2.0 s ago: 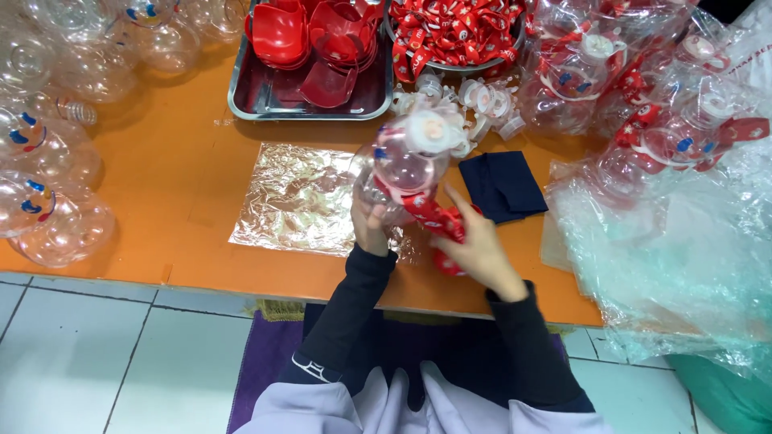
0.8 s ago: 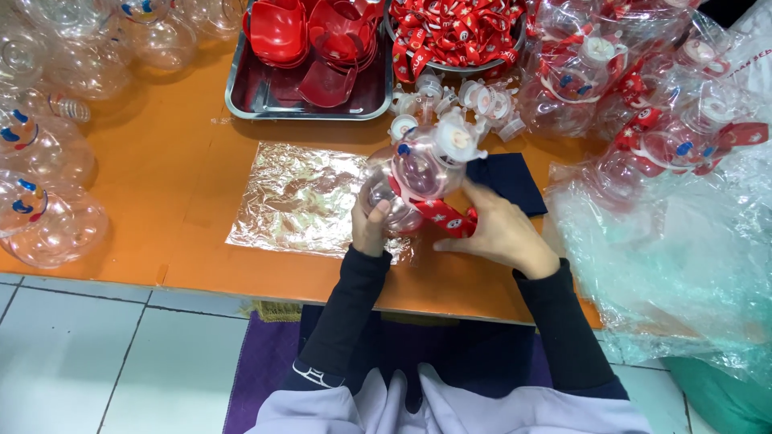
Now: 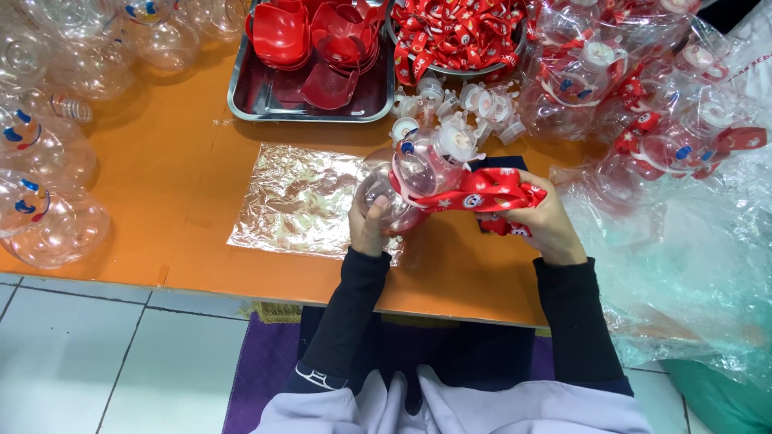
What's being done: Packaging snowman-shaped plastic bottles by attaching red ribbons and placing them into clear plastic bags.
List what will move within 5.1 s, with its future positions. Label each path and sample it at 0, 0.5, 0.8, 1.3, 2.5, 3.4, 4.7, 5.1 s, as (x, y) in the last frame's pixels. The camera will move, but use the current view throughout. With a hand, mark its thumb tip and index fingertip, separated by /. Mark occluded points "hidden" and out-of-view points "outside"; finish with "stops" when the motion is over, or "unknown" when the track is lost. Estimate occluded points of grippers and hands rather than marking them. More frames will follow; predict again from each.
clear snowman bottle with red ribbon: (413, 180) (423, 182) (424, 181) (443, 196) (472, 191) (465, 194) (450, 200) (454, 202)
clear plastic bag: (306, 201) (306, 201) (306, 201) (306, 201) (323, 203) (336, 202) (330, 193) (330, 200)
left hand: (384, 195)/(375, 173) (400, 199)/(381, 175) (401, 200)/(380, 174) (428, 224)/(389, 165) (399, 218)/(399, 215) (407, 205)/(401, 175) (395, 215)/(396, 165) (409, 225)/(412, 171)
right hand: (495, 216)/(494, 187) (542, 187)/(530, 149) (501, 170)/(499, 135) (476, 206)/(502, 131) (538, 193)/(516, 186) (518, 203)/(514, 171) (492, 216)/(501, 181) (499, 219)/(504, 183)

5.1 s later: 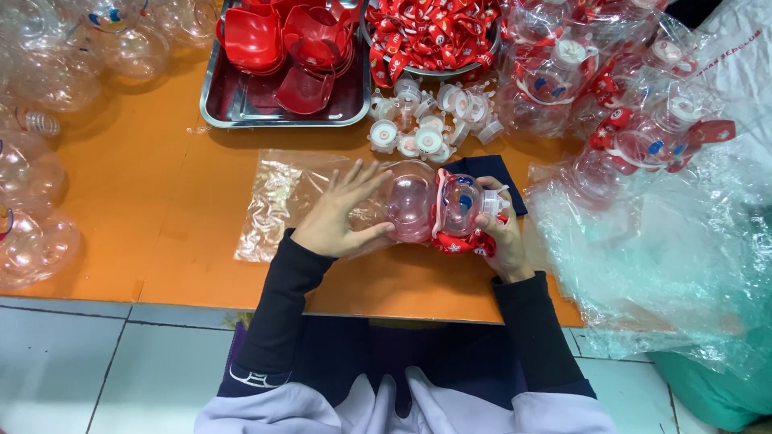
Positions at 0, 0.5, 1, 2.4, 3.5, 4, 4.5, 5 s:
clear snowman bottle with red ribbon: (437, 203) (440, 208) (440, 207) (433, 201) (428, 208) (424, 221) (428, 222) (445, 197)
clear plastic bag: (311, 205) (313, 199) (315, 202) (306, 180) (307, 218) (301, 220) (306, 213) (322, 171)
left hand: (392, 227)/(393, 173) (405, 236)/(408, 179) (401, 249)/(406, 170) (396, 207)/(386, 200) (413, 169)/(399, 155) (418, 159)/(419, 144) (417, 162)/(401, 182) (429, 172)/(431, 140)
right hand: (481, 218)/(486, 182) (482, 222)/(486, 181) (488, 221)/(488, 182) (471, 223)/(481, 184) (460, 233)/(474, 189) (458, 242)/(469, 194) (456, 248)/(466, 198) (472, 228)/(489, 186)

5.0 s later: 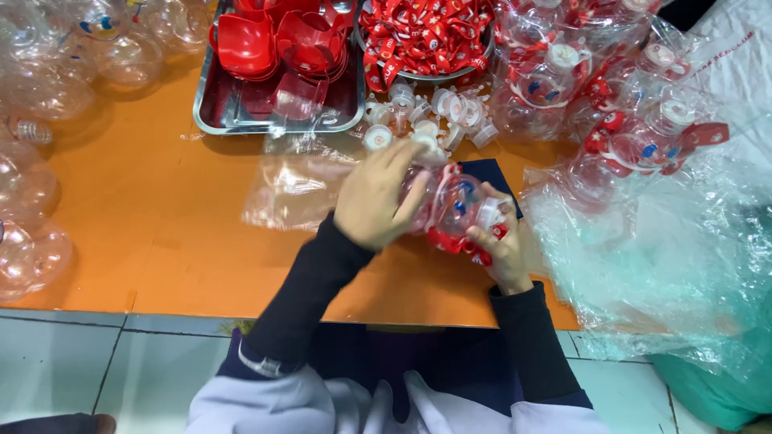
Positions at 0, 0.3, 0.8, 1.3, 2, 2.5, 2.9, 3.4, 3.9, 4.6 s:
clear snowman bottle with red ribbon: (442, 201) (447, 193) (428, 198) (435, 198) (434, 195) (436, 213) (437, 217) (438, 226) (434, 218) (433, 226)
clear plastic bag: (316, 178) (327, 150) (314, 151) (318, 150) (335, 167) (325, 193) (324, 191) (331, 199) (330, 188) (333, 193)
left hand: (424, 177)/(426, 145) (425, 248)/(405, 232) (418, 204)/(370, 188) (425, 212)/(392, 186) (389, 237)/(352, 231) (424, 166)/(414, 146) (428, 176)/(427, 156) (442, 185)/(431, 180) (427, 168)/(415, 165) (432, 175)/(415, 185)
right hand: (469, 231)/(486, 189) (482, 222)/(496, 184) (485, 224)/(481, 193) (477, 219)/(476, 188) (471, 222)/(480, 189) (463, 235)/(472, 199) (464, 240)/(470, 201) (465, 239)/(469, 202) (464, 236)/(471, 199) (463, 242)/(468, 205)

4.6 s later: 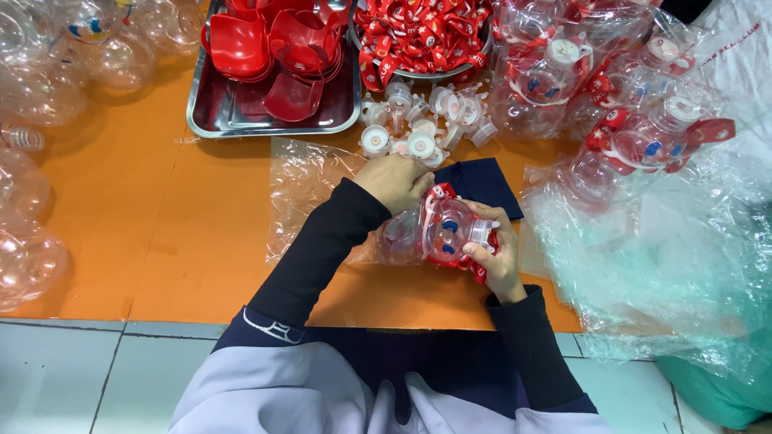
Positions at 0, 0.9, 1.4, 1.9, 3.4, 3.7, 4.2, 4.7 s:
clear snowman bottle with red ribbon: (431, 230) (420, 204) (422, 210) (422, 204) (421, 208) (413, 214) (416, 213) (421, 208)
clear plastic bag: (328, 197) (315, 154) (323, 171) (345, 187) (342, 165) (338, 176) (352, 186) (361, 190)
left hand: (429, 178)/(412, 188) (397, 203)/(355, 194) (402, 206)/(368, 186) (394, 248)/(351, 248) (384, 220)/(348, 217) (397, 216)/(364, 202) (412, 218)/(392, 202) (353, 253)/(307, 251)
right hand: (462, 247)/(467, 208) (469, 231)/(474, 212) (463, 235)/(471, 221) (457, 238)/(473, 220) (462, 239)/(472, 222) (449, 243)/(464, 228) (448, 246)/(467, 230) (452, 247)/(474, 233)

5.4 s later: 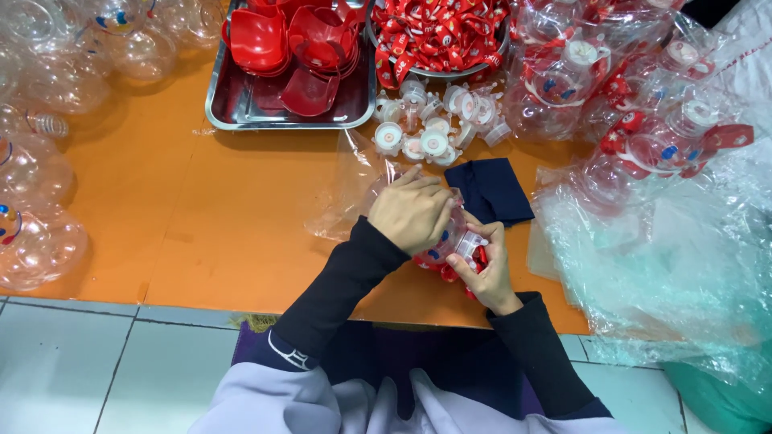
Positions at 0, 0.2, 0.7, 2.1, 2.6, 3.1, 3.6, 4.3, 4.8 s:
clear snowman bottle with red ribbon: (428, 225) (428, 218) (418, 213) (423, 221) (432, 226) (436, 204) (428, 208) (426, 212) (434, 209)
clear plastic bag: (364, 193) (371, 191) (374, 187) (396, 204) (394, 211) (408, 189) (403, 198) (403, 201) (409, 198)
left hand: (450, 202)/(444, 196) (450, 204)/(461, 180) (395, 208)/(369, 190) (404, 183)/(402, 159) (440, 195)/(443, 186) (391, 222)/(334, 207) (413, 223)/(384, 193) (413, 227)/(392, 190) (397, 228)/(378, 187)
right hand: (447, 256)/(468, 231) (446, 253)/(468, 229) (450, 253)/(472, 234) (448, 260)/(468, 238) (447, 258)/(469, 234) (469, 249)/(490, 231) (465, 251)/(484, 237) (462, 255)/(482, 234) (478, 245)/(492, 222)

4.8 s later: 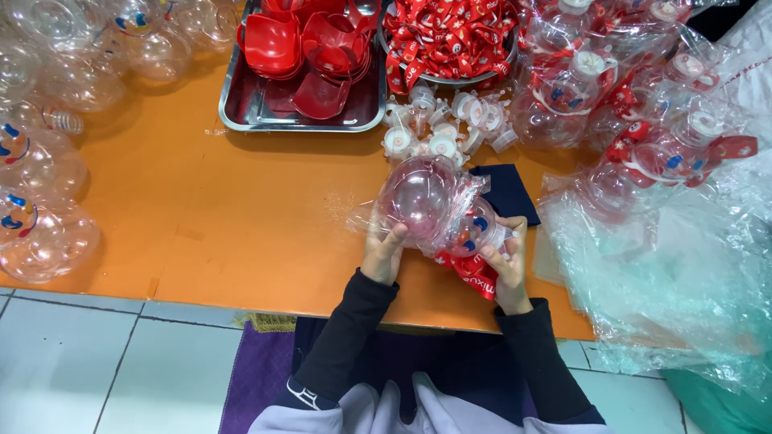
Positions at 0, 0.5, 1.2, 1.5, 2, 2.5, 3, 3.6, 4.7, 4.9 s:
clear snowman bottle with red ribbon: (443, 211) (441, 213) (450, 199) (433, 217) (434, 211) (442, 209) (443, 211) (439, 215) (432, 212) (423, 211)
clear plastic bag: (419, 200) (416, 202) (439, 217) (422, 226) (423, 225) (430, 220) (430, 222) (434, 234) (417, 212) (410, 214)
left hand: (406, 228)/(387, 188) (396, 232)/(391, 193) (414, 213)/(404, 169) (409, 190)/(402, 177) (410, 167)/(405, 177) (408, 197)/(396, 167) (428, 164)/(429, 164) (423, 213)/(424, 197) (468, 246)/(459, 243) (453, 248)/(443, 241)
right hand: (486, 247)/(500, 226) (483, 250)/(496, 223) (465, 210)/(465, 157) (448, 219)/(423, 181) (453, 212)/(429, 187) (460, 210)/(439, 186) (466, 208)/(442, 179) (451, 217)/(435, 158) (459, 215)/(447, 191) (448, 210)/(439, 191)

